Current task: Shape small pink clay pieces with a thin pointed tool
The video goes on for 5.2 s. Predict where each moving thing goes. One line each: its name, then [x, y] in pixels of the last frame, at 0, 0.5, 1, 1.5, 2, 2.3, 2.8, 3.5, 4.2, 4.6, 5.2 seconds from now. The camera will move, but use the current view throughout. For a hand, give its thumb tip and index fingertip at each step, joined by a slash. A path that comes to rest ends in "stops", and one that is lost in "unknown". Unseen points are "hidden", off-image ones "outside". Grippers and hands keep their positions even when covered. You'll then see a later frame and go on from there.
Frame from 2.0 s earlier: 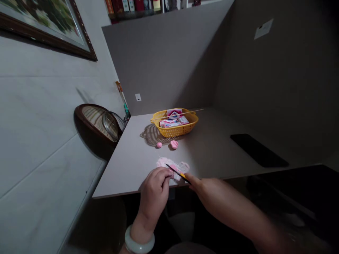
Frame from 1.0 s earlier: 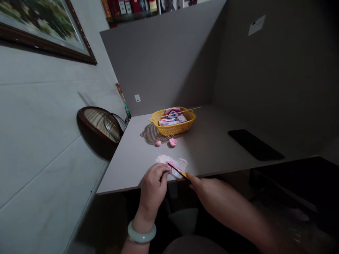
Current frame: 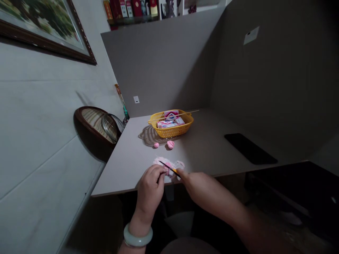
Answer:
thin black pointed tool with yellow handle: [173, 170] [171, 169] [172, 170] [175, 172] [179, 174] [172, 169] [172, 170] [171, 171] [178, 179] [177, 176] [176, 174]
right hand: [190, 183]/[178, 175] [189, 183]/[177, 174] [188, 182]/[177, 176] [189, 182]/[178, 176] [192, 185]/[182, 179] [188, 179]/[179, 176] [183, 178]/[174, 174] [187, 183]/[178, 178] [196, 192]/[184, 185] [196, 189]/[181, 180] [196, 187]/[182, 179]

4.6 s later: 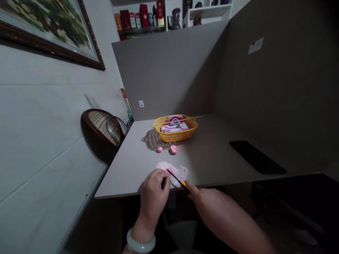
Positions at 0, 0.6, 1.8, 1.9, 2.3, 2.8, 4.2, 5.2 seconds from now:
thin black pointed tool with yellow handle: [180, 181] [179, 179] [180, 180] [178, 178] [174, 175] hidden [176, 176] [180, 180]
right hand: [199, 196]/[184, 186] [199, 193]/[185, 185] [198, 193]/[185, 188] [195, 191]/[183, 185] [193, 189]/[182, 183] unknown

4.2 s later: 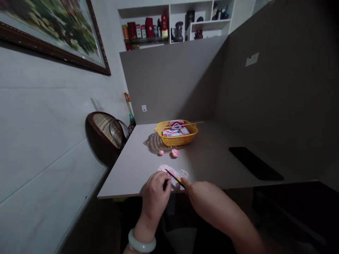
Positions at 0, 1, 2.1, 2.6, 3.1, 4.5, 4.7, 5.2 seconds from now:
right hand: [192, 190]/[182, 185] [198, 197]/[185, 189] [191, 189]/[181, 183] [193, 190]/[182, 185] [196, 192]/[184, 186] [198, 195]/[185, 186] [192, 188]/[182, 184] [192, 188]/[182, 185]

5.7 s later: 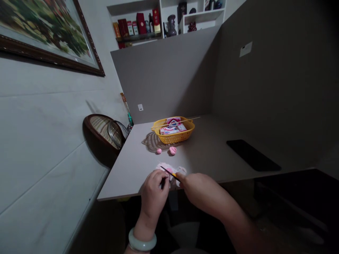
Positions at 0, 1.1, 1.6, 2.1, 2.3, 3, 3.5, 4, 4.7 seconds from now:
thin black pointed tool with yellow handle: [173, 175] [180, 180] [178, 179] [176, 178] [176, 178] [174, 176] [171, 174] [170, 174] hidden
right hand: [188, 184]/[180, 183] [196, 191]/[186, 188] [195, 189]/[183, 186] [194, 188]/[183, 184] [194, 188]/[183, 184] [191, 185]/[181, 182] stops

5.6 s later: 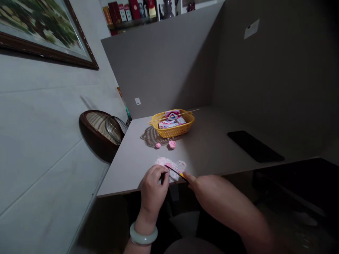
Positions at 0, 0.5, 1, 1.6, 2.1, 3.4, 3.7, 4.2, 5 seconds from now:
thin black pointed tool with yellow handle: [179, 174] [174, 172] [169, 168] [178, 174] [180, 175] [180, 175] [172, 170] [175, 172] [178, 176]
right hand: [197, 183]/[184, 177] [194, 182]/[182, 177] [189, 177]/[179, 174] [194, 181]/[182, 177] [197, 183]/[184, 179] [193, 186]/[181, 177] [189, 181]/[177, 173] [191, 184]/[178, 173] [196, 190]/[186, 181]

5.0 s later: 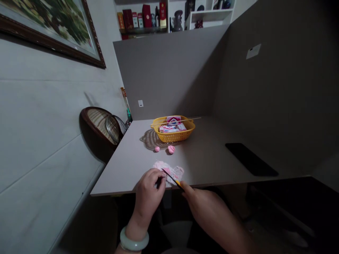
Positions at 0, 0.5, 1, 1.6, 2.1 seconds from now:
thin black pointed tool with yellow handle: [175, 181] [176, 181] [177, 184] [180, 186] [175, 181]
right hand: [192, 197]/[183, 187] [193, 199]/[184, 193] [194, 201]/[186, 200] [193, 201]/[186, 199] [191, 195]/[184, 196]

